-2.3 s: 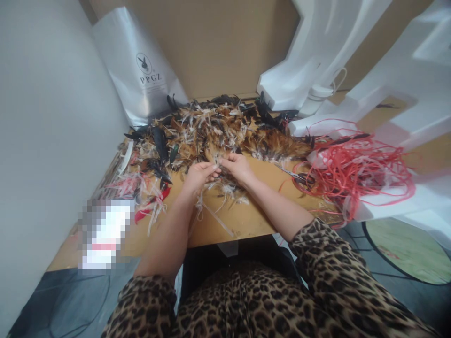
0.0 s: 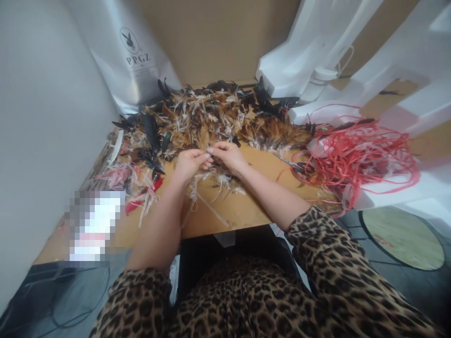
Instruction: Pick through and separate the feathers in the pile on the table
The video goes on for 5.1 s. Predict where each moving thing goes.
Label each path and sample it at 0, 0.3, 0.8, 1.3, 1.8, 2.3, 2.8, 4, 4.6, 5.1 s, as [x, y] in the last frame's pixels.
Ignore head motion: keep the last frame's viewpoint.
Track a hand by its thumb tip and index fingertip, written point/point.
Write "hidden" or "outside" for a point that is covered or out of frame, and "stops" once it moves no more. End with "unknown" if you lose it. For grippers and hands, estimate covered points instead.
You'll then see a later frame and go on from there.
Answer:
bunch of brown feathers: [204, 141] [185, 136] [183, 137] [185, 136] [187, 137] [188, 138] [195, 143] [186, 139] [192, 141] [197, 143]
dark brown feather: hidden hidden hidden hidden hidden hidden hidden [209, 150] [210, 137] [207, 140]
left hand: [210, 155]/[210, 158] [196, 146]/[196, 149] [194, 147]/[194, 149] [196, 147]/[195, 149] [196, 147]/[195, 147] [197, 149]/[198, 149] [204, 155]/[204, 156] [197, 150]/[196, 152] [203, 153]/[203, 154] [207, 156]/[207, 157]
right hand: [209, 148]/[211, 152] [212, 158]/[211, 158] [201, 162]/[207, 162] [206, 158]/[207, 159] [202, 152]/[206, 150] [208, 146]/[209, 145] [210, 149]/[209, 148] [216, 154]/[214, 154] [209, 144]/[217, 146] [204, 148]/[212, 152]

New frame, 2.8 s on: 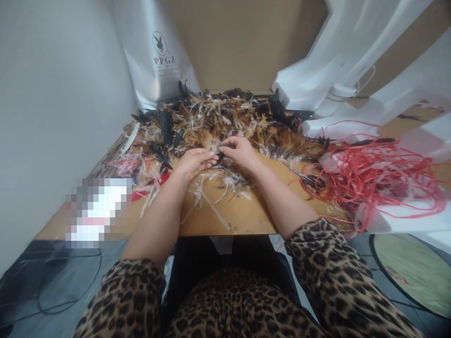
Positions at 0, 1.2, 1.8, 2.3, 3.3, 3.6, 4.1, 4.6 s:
dark brown feather: hidden [219, 150] [224, 137] [220, 140] [221, 139] [223, 138] [221, 139] hidden
left hand: [215, 154]/[215, 155] [209, 148]/[207, 150] [214, 152]/[214, 153] [217, 155]/[217, 156] [214, 151]/[214, 151] [215, 152]/[215, 153] [217, 155]/[217, 156] [220, 157]/[218, 159]

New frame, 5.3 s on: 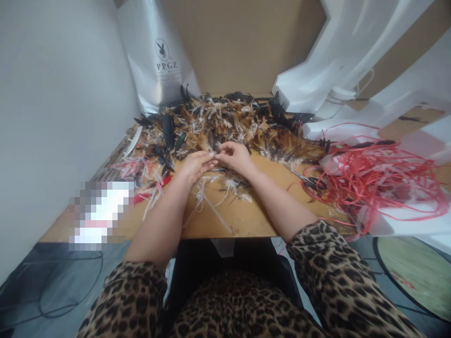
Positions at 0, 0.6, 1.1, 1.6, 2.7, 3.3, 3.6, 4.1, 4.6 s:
brown and black feather: hidden hidden hidden hidden hidden [227, 141] [224, 141] [216, 140] [221, 141]
left hand: [215, 155]/[214, 156] [217, 158]/[215, 159] [222, 160]/[220, 163] [221, 160]/[219, 163] [212, 152]/[210, 155] [213, 153]/[212, 155] [217, 156]/[217, 156] [213, 153]/[214, 152] [217, 157]/[219, 157]
right hand: [216, 156]/[218, 151] [216, 159]/[218, 158] [217, 153]/[225, 159] [217, 153]/[225, 158] [232, 161]/[229, 161] [227, 151]/[229, 152] [224, 149]/[226, 150] [222, 150]/[220, 148] [220, 150]/[225, 153]

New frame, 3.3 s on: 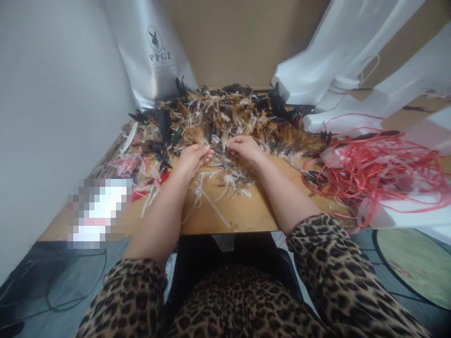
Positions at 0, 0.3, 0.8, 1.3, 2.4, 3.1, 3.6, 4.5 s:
bunch of brown feathers: [199, 136] [204, 137] [202, 136] [206, 138] [208, 140] [209, 139] [202, 137] [204, 137]
brown and black feather: [225, 135] [222, 135] [213, 134] [218, 135] hidden hidden hidden hidden
left hand: [211, 147]/[210, 150] [215, 151]/[216, 151] [211, 148]/[211, 147] [215, 151]/[217, 152] [216, 152]/[216, 153] [219, 153]/[217, 155] [213, 149]/[213, 151] [214, 150]/[215, 150]
right hand: [225, 145]/[227, 146] [222, 144]/[224, 144] [220, 144]/[218, 142] [218, 145]/[223, 148] [218, 146]/[220, 147] [217, 146]/[221, 148] [226, 155]/[227, 157] [223, 141]/[225, 141]

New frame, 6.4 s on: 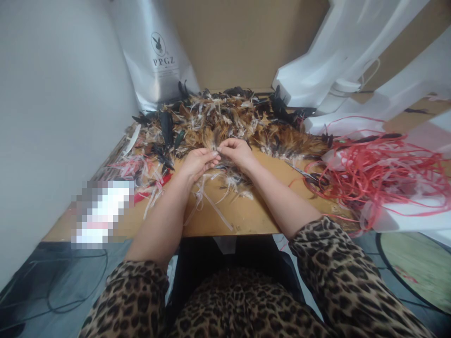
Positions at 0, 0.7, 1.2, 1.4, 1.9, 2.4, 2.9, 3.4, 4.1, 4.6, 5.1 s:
bunch of brown feathers: [209, 140] [197, 134] [196, 131] [195, 131] [196, 131] [200, 133] [204, 136] [206, 138] [209, 140] [205, 140] [201, 139]
left hand: [219, 154]/[218, 156] [209, 146]/[208, 148] [205, 144]/[205, 145] [204, 144]/[204, 143] [205, 144]/[207, 143] [208, 147]/[209, 145] [213, 149]/[214, 150] [214, 150]/[212, 151] [216, 153]/[217, 154] [216, 154]/[214, 157] [211, 149]/[210, 151]
right hand: [217, 148]/[219, 150] [221, 162]/[221, 164] [223, 154]/[223, 155] [223, 146]/[224, 147] [220, 150]/[222, 149] [221, 148]/[222, 148] [215, 153]/[216, 157] [217, 147]/[221, 149] [217, 147]/[221, 149] [235, 131]/[238, 134] [233, 157]/[239, 161]

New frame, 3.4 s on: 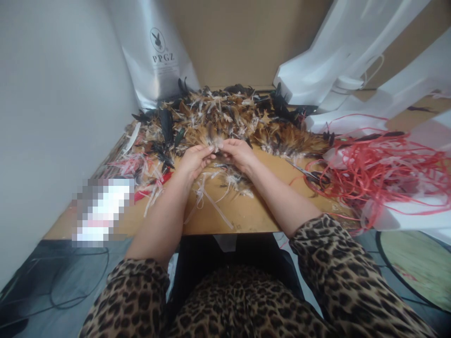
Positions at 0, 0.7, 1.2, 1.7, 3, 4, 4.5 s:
right hand: [218, 145]/[221, 148] [218, 145]/[222, 147] [236, 129]/[239, 132] [234, 155]/[240, 159] [233, 159]/[232, 160] [224, 143]/[227, 140] [223, 146]/[222, 143]

